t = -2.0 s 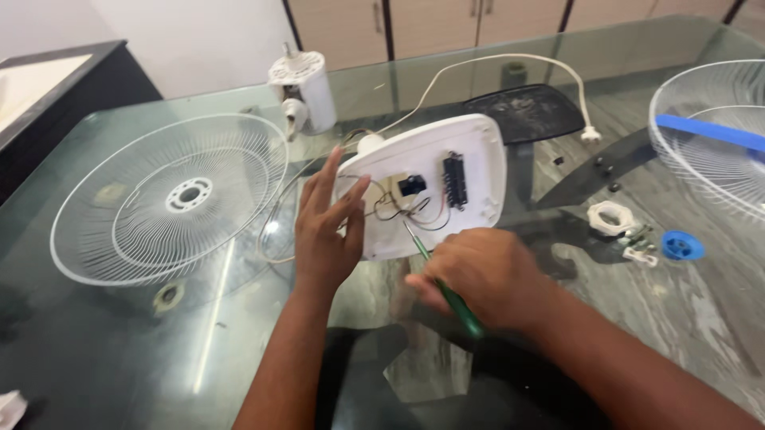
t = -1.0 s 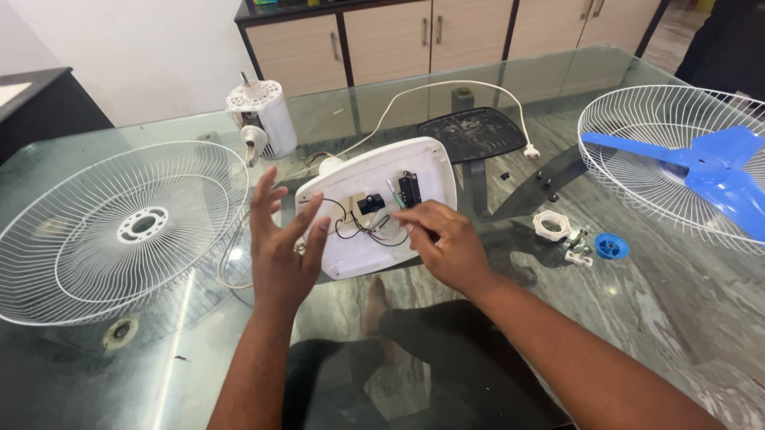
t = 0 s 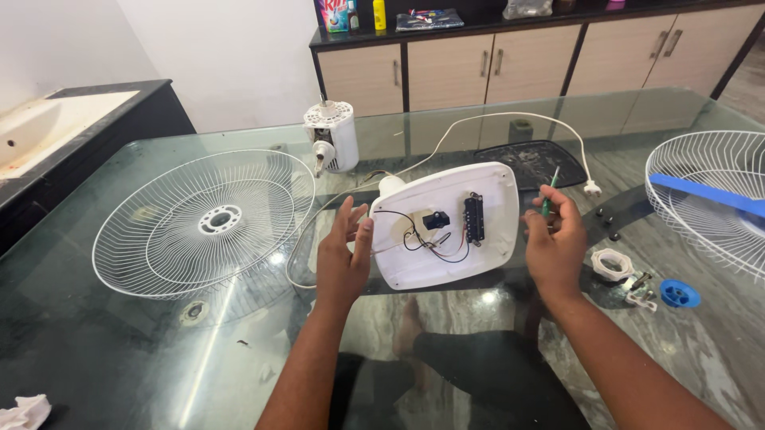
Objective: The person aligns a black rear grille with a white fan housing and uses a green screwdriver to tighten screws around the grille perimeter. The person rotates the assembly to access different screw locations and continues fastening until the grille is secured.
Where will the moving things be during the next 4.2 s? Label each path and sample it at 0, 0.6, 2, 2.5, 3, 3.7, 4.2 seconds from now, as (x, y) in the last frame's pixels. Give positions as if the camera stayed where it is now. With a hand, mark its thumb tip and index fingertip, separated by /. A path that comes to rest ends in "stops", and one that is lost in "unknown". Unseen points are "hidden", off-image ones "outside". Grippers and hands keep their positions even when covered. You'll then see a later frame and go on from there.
white fan base housing: (445, 226) (443, 222) (433, 217) (416, 216) (357, 162) (344, 157) (366, 154)
black vented grille plate: (535, 165) (535, 165) (515, 168) (506, 187) (509, 194) (524, 171) (486, 29)
green screwdriver: (549, 197) (536, 225) (548, 233) stops
left hand: (368, 222)/(350, 199) (375, 223)/(366, 199) (354, 232)/(361, 207) (338, 221)/(345, 197) (300, 220)/(303, 195) (306, 216)/(327, 205) (327, 209)/(364, 199)
right hand: (534, 208)/(538, 192) (539, 239)/(534, 229) (542, 198)/(560, 172) (531, 198)/(559, 194) (556, 204)/(565, 196) (571, 161)/(593, 156) (532, 96)/(534, 55)

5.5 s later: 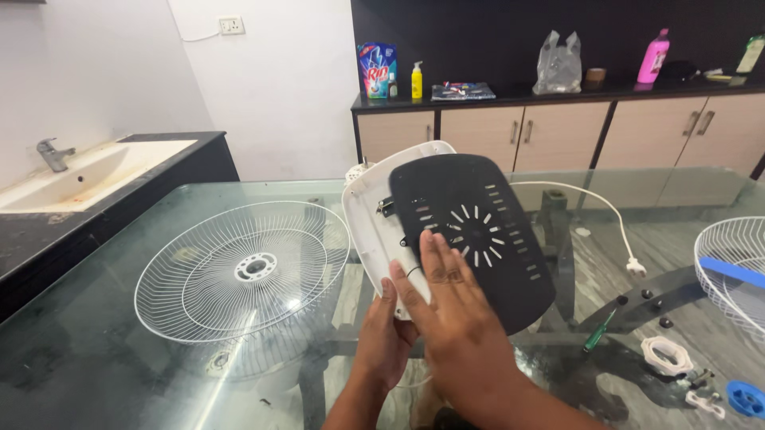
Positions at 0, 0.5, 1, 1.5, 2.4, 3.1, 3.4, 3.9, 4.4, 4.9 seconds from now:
white fan base housing: (377, 221) (430, 158) (408, 165) (395, 169) (411, 175) hidden hidden hidden hidden (449, 212)
black vented grille plate: (472, 239) (449, 250) (432, 253) (414, 258) (422, 262) (428, 269) (436, 272) (460, 256) (463, 273) (457, 294)
left hand: (383, 276)/(415, 271) (406, 297)/(410, 272) (358, 276)/(409, 286) (354, 278)/(394, 266) (363, 282)/(360, 251) (368, 279)/(367, 254) (369, 286)/(371, 251) (377, 291)/(406, 280) (419, 298)/(427, 289) (399, 287)/(413, 289)
right hand: (431, 312)/(395, 263) (393, 339)/(367, 298) (385, 335)/(370, 305) (444, 253)/(477, 226) (462, 238)/(486, 204) (470, 231)/(485, 214) (481, 226)/(491, 225) (510, 217)/(509, 223) (518, 206)/(513, 212) (495, 216)/(500, 231)

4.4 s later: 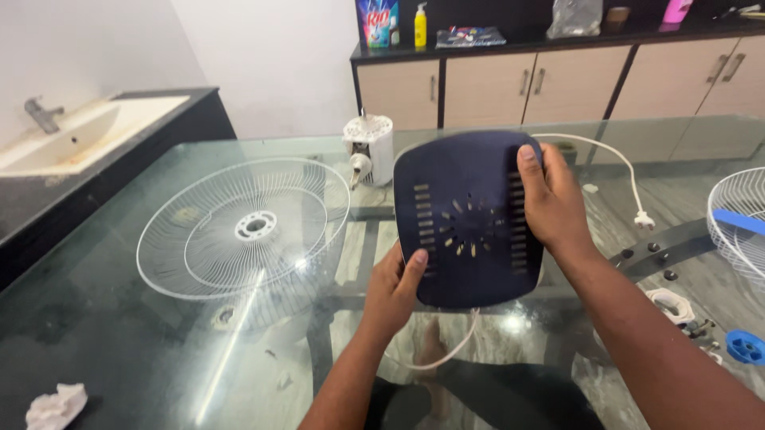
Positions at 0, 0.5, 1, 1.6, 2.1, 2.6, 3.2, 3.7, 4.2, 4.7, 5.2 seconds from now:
white fan base housing: hidden (452, 159) (436, 170) (414, 160) hidden hidden hidden hidden hidden hidden hidden
black vented grille plate: (467, 222) (461, 243) (442, 242) (433, 227) (440, 200) (438, 215) (435, 209) (427, 205) (400, 192) (403, 192) (407, 191)
small black rubber foot: (628, 253) (628, 253) (628, 253) (628, 253) (628, 253) (628, 253) (628, 253) (607, 254) (589, 256) (573, 257) (571, 260)
left hand: (423, 249)/(430, 240) (402, 239)/(416, 241) (387, 234)/(396, 246) (399, 246)/(411, 251) (433, 265)/(448, 273) (427, 259)/(439, 264) (421, 254)/(429, 257) (417, 248)/(422, 258) (397, 238)/(413, 238) stops
right hand: (526, 147)/(520, 156) (501, 159)/(507, 177) (475, 205)/(490, 178) (495, 263)/(497, 254) (491, 262)/(501, 231) (476, 271)/(489, 239) (672, 233)/(670, 226) (636, 243)/(637, 232) (666, 225)/(665, 216) (575, 259)/(571, 251) (566, 268)/(566, 259)

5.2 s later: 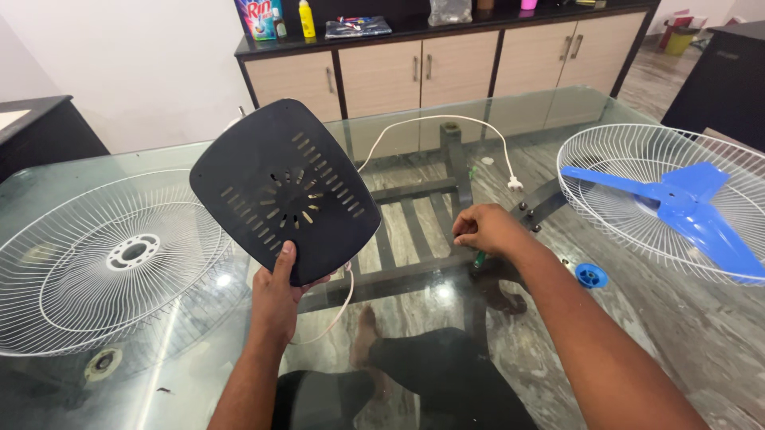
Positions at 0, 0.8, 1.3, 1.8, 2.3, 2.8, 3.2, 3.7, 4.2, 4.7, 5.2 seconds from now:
right hand: (459, 242)/(459, 233) (509, 223)/(509, 217) (501, 217)/(501, 209) (465, 233)/(466, 227) (462, 236)/(462, 232) (463, 242)/(462, 236) (465, 246)/(460, 236) (460, 237)/(453, 231) (462, 240)/(457, 230) (467, 236)/(458, 224) (472, 235)/(465, 228)

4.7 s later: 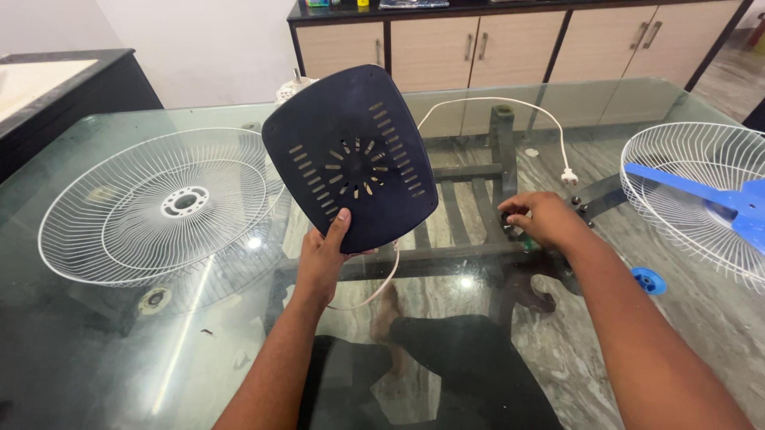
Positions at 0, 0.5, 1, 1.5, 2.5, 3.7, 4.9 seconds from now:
right hand: (510, 222)/(502, 209) (516, 222)/(509, 214) (520, 236)/(514, 225) (519, 233)/(517, 227) (514, 221)/(519, 219) (512, 236)/(522, 235) (517, 228)/(513, 217)

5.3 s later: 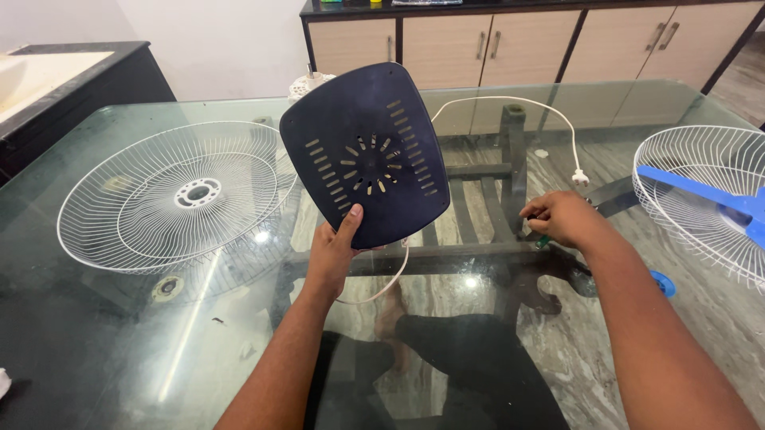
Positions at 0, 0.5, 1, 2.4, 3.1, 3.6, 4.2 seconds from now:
black vented grille plate: (367, 159) (367, 159) (367, 160) (368, 159) (374, 160) (377, 161) (389, 165)
small black rubber foot: hidden hidden (510, 210) (459, 214) (452, 207) (453, 207) (459, 217)
left hand: (355, 206)/(370, 208) (354, 207)/(369, 207) (354, 206)/(370, 209) (358, 204)/(367, 207) (360, 208)/(373, 212) (366, 208)/(378, 215) (375, 217)/(384, 218)
right hand: (531, 222)/(524, 214) (518, 213)/(516, 212) (521, 205)/(514, 202) (468, 214)/(460, 206) (458, 213)/(454, 209) (459, 214)/(455, 195) (461, 215)/(452, 199)

